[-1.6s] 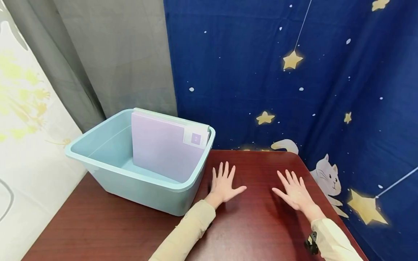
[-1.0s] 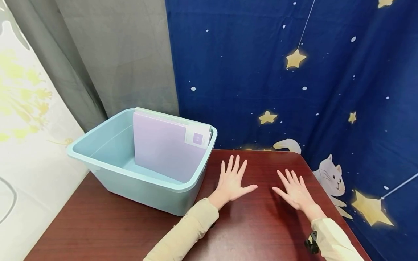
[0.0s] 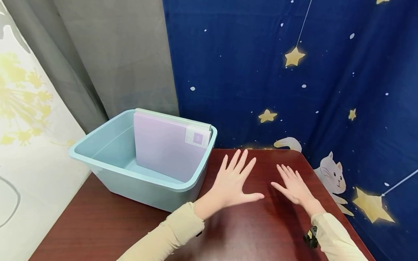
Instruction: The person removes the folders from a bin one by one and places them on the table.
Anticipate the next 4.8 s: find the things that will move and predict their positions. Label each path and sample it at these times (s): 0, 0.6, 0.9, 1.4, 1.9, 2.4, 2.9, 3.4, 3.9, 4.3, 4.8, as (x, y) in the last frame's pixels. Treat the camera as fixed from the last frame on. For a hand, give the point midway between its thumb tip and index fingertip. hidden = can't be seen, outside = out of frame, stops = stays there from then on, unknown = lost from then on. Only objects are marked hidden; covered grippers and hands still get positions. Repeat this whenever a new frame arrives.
left hand: (255, 177) (216, 169) (182, 159) (140, 156) (114, 162) (102, 160) (98, 159) unknown

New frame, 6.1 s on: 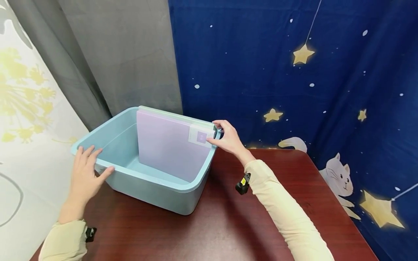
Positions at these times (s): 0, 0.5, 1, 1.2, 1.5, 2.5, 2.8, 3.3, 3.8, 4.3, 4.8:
purple folder: (172, 146) (172, 146) (172, 145) (171, 146) (170, 146) (169, 145) (169, 146) (168, 146) (168, 145) (169, 141) (169, 130)
right hand: (206, 131) (203, 132) (202, 133) (201, 133) (197, 134) (188, 133) (188, 134) (187, 133) (186, 132) (187, 126) (192, 118)

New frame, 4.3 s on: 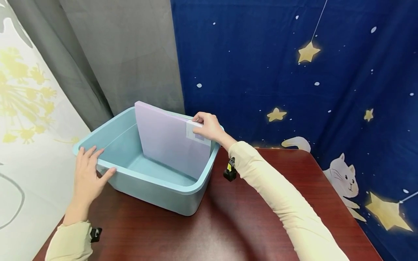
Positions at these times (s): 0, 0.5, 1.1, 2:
purple folder: (171, 142) (171, 131) (175, 116) (183, 97)
right hand: (190, 126) (195, 118) (204, 111) (222, 105)

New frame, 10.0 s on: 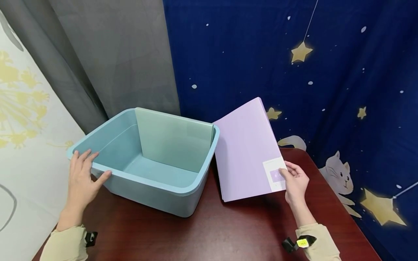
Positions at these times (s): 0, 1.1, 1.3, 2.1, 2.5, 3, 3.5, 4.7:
purple folder: (246, 154) (240, 166) (239, 169) (238, 175) (238, 177) (239, 178) (239, 180) (241, 181)
right hand: (280, 166) (272, 174) (270, 177) (269, 182) (269, 183) (268, 185) (268, 188) (266, 183)

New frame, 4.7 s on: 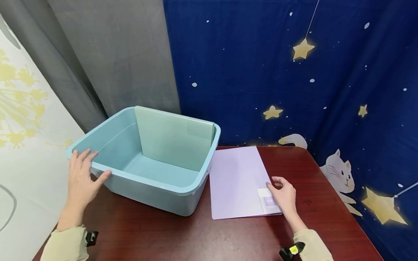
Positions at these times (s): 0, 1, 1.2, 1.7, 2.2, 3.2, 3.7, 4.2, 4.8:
right hand: (267, 182) (259, 159) (256, 154) (247, 140) (234, 125) (216, 107) (205, 107) (196, 108) (185, 112)

